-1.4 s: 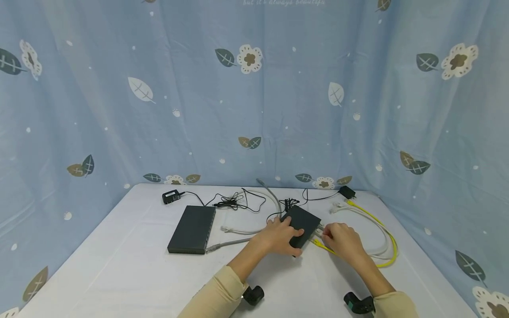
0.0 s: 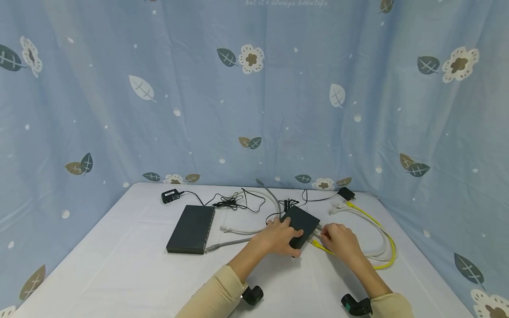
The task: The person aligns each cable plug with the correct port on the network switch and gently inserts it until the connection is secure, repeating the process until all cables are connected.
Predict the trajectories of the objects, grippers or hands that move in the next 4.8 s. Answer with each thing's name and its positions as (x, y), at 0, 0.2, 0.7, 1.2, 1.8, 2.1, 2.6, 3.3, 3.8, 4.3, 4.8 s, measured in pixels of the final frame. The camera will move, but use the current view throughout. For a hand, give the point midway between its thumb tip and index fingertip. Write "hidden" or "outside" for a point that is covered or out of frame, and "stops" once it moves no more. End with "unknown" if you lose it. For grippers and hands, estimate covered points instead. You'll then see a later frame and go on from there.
right hand: (323, 241) (323, 241) (322, 241) (322, 242) (321, 241) (323, 245) (323, 252) (325, 256) (326, 256) (328, 255) (329, 252)

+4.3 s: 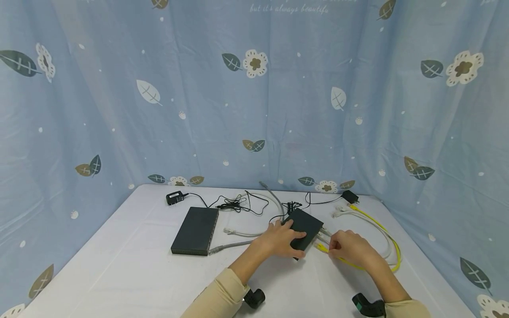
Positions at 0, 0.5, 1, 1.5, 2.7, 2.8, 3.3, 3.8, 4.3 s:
right hand: (331, 258) (332, 255) (326, 251) (325, 252) (323, 253) stops

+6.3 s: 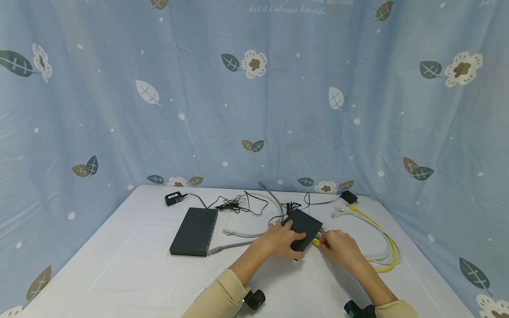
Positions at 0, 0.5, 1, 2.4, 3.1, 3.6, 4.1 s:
dark network switch: (302, 232) (302, 232) (302, 232) (303, 237) (307, 242) stops
right hand: (321, 250) (320, 249) (320, 249) (327, 249) (332, 253) stops

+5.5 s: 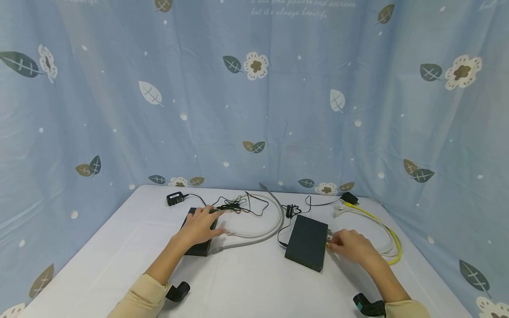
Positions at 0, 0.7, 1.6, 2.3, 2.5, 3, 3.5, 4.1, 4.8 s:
left hand: (222, 222) (213, 225) stops
right hand: (330, 252) (330, 252) (319, 232) (281, 223) (271, 220) (254, 216) (249, 219) (257, 220) (234, 218)

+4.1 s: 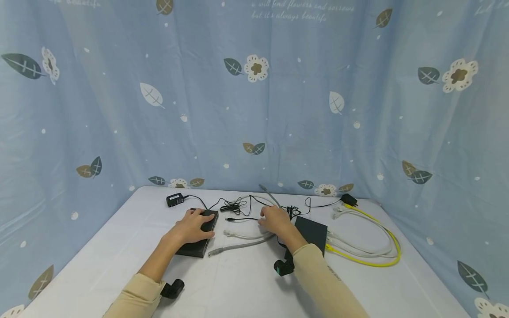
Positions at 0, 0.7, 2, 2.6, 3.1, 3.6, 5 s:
right hand: (257, 221) (234, 219) (240, 226) (238, 228) (237, 225) (235, 223) (232, 224)

